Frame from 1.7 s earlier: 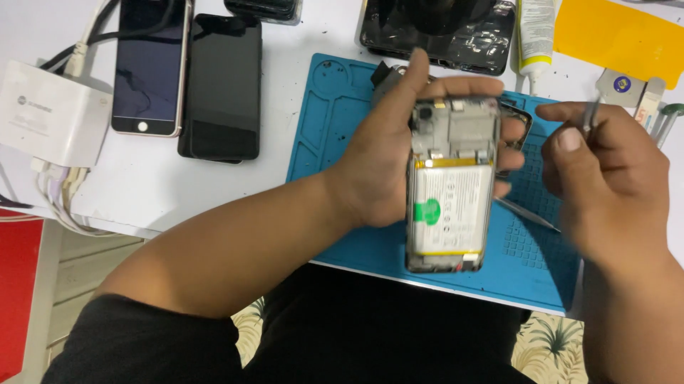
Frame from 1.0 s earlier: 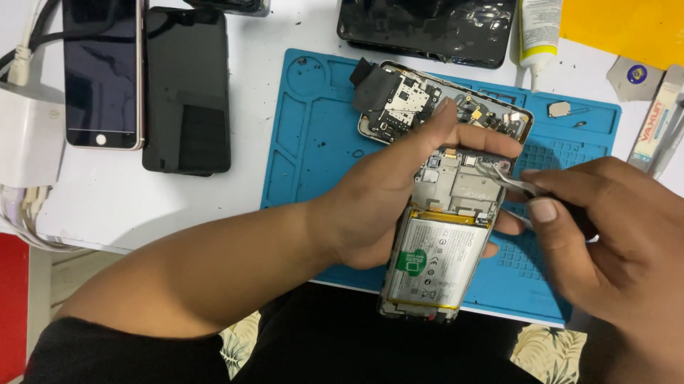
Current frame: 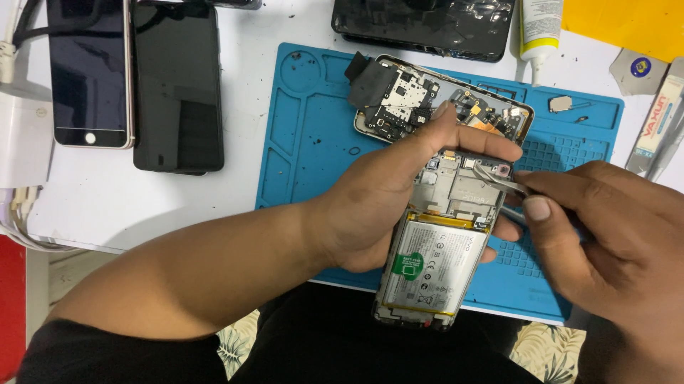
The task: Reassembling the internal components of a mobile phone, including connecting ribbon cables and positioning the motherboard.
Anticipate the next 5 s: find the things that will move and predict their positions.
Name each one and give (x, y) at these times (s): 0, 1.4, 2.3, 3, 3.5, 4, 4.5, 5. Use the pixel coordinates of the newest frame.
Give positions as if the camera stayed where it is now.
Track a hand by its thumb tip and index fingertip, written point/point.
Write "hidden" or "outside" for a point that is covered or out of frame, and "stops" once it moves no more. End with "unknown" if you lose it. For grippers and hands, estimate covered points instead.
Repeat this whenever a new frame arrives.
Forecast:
curved metal tweezers: (545, 199) (520, 176) (520, 176) (520, 177) stops
left hand: (448, 106)/(520, 155) (452, 104)/(523, 145) (461, 110)/(523, 145) (461, 114)/(524, 148) (482, 132)/(524, 160) (485, 139)/(526, 161) stops
right hand: (533, 202)/(522, 172) (519, 189)/(524, 151) (521, 181)/(524, 153) (521, 184)/(525, 154) (522, 191)/(518, 166) (523, 196)/(525, 166) (522, 186)/(517, 161) (517, 195)/(518, 166)

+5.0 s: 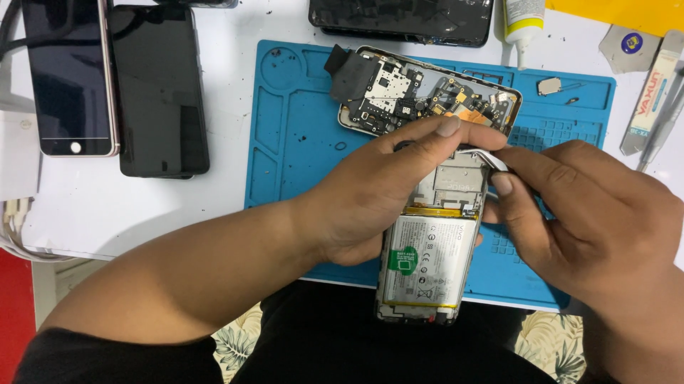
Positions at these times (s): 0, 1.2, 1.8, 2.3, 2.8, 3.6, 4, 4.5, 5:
phone screen assembly with battery: (432, 234) (425, 257) (425, 256) (425, 262) (424, 258) (424, 262) (424, 264) (423, 270) (426, 264)
curved metal tweezers: (504, 169) (651, 161) (585, 182) (576, 167) (578, 170) (574, 171) (578, 176) (583, 182) (583, 199)
left hand: (457, 126)/(502, 144) (457, 145)/(503, 153) (453, 141)/(502, 156) (453, 143)/(505, 152) (454, 143)/(506, 151) (452, 145)/(511, 155) (455, 149)/(511, 159) (458, 156)/(512, 174) (464, 173)/(511, 177)
right hand: (499, 182)/(500, 152) (660, 123)/(614, 158) (580, 199)/(597, 160) (576, 181)/(595, 147) (564, 179)/(592, 155) (574, 180)/(601, 154) (576, 183)/(602, 160) (579, 190)/(605, 163) (582, 210)/(614, 182)

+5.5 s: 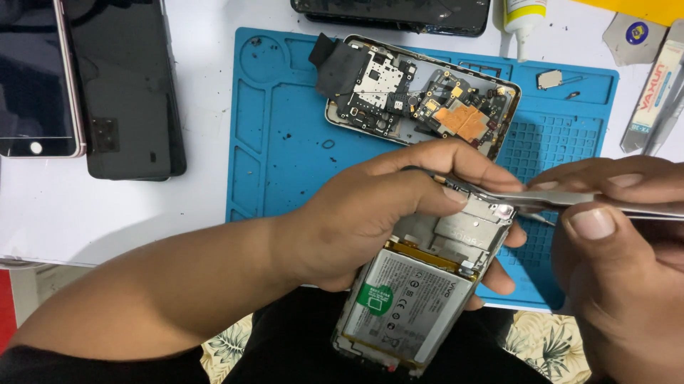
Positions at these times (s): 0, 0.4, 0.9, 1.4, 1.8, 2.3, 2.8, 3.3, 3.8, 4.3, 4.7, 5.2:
curved metal tweezers: (582, 202) (600, 211) (560, 220) (604, 210) (621, 206) (598, 248) (567, 273) (559, 276) (543, 269) (519, 215) (542, 248) (563, 240)
left hand: (462, 196)/(512, 189) (458, 190)/(515, 188) (447, 176)/(507, 175) (442, 168)/(505, 172) (440, 163)/(509, 172) (444, 171)/(500, 177) (445, 173)/(499, 176) (441, 175)/(496, 170) (442, 180)/(489, 171) (442, 184)/(492, 179) (443, 180)/(497, 175) (462, 191)/(495, 177)
right hand: (587, 210)/(616, 185) (610, 211)/(575, 189) (590, 243)/(580, 213) (632, 233)/(645, 206) (679, 223)/(639, 191) (571, 250)/(592, 226) (510, 265)/(541, 243) (532, 275)/(515, 198) (539, 285)/(483, 226) (493, 226)/(514, 223) (508, 250)/(515, 228) (514, 235)/(540, 227)

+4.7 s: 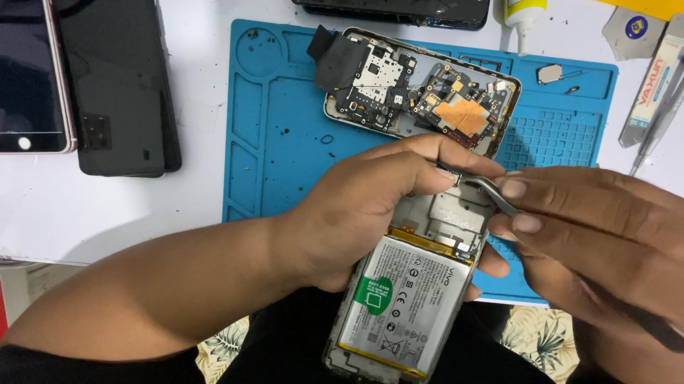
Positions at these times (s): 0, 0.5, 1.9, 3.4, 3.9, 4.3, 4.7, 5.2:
phone screen assembly with battery: (413, 276) (415, 277) (398, 142) (450, 256) (586, 107) (531, 139) (507, 164) (475, 170)
phone back housing with circuit boards: (422, 90) (422, 90) (422, 90) (422, 90) (406, 108) (386, 117) (361, 96) (361, 96)
curved metal tweezers: (545, 245) (565, 238) (625, 151) (491, 195) (556, 156) (627, 112) (602, 136) (576, 139)
left hand: (447, 178)/(500, 173) (466, 189)/(498, 175) (278, 19)/(366, 9) (367, 187)/(392, 130) (336, 95)/(330, 50) (363, 111)/(354, 75) (478, 205)/(491, 194) (448, 180)/(453, 198)
right hand: (511, 248)/(518, 225) (516, 233)/(543, 225) (516, 211)/(566, 208) (498, 226)/(400, 220) outside/(561, 52) (652, 153)/(503, 104) (606, 163)/(490, 124) (549, 172)/(452, 145)

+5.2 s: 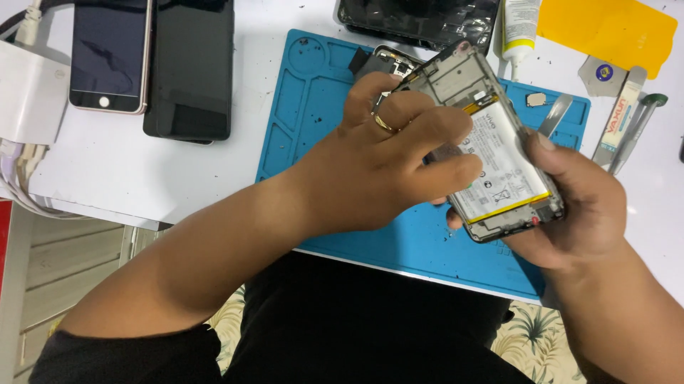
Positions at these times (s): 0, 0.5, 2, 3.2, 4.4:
phone screen assembly with battery: (479, 144) (496, 88) (450, 106) (308, 76) (279, 80)
phone back housing with circuit boards: (401, 73) (401, 73) (442, 117) (309, 85) (282, 88)
red-capped silver screwdriver: (496, 199) (496, 199) (496, 199) (496, 199) (542, 174)
left hand: (456, 158)/(460, 166) (361, 59)/(364, 35) (413, 171)/(458, 81) (327, 115)/(292, 34) (442, 240)/(403, 134)
right hand: (533, 142)/(461, 127) (518, 149)/(572, 160) (466, 172)/(524, 116) (594, 60)/(640, 27) (535, 148)/(570, 146)

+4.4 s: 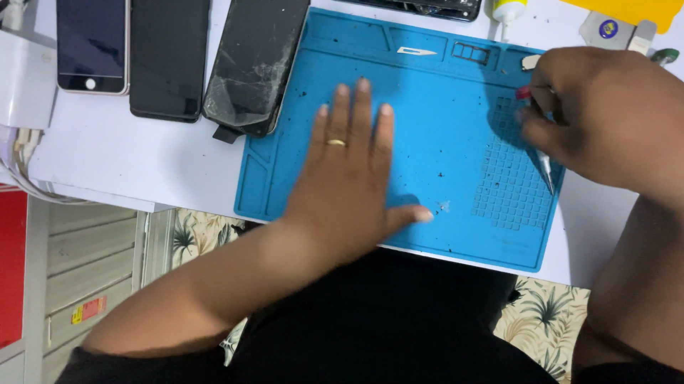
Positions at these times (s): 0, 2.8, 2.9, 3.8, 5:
curved metal tweezers: hidden (609, 86) (618, 89) (601, 141) (539, 152)
red-capped silver screwdriver: (538, 144) hidden hidden (608, 102) (648, 94)
left hand: (431, 215)/(386, 107) (540, 249)/(511, 136) (567, 369)/(607, 278) (537, 286)/(541, 171) (416, 250)/(422, 160)
right hand: (530, 116)/(566, 113) (651, 15)/(658, 40) outside (629, 77)/(639, 93) (547, 157)/(576, 110)

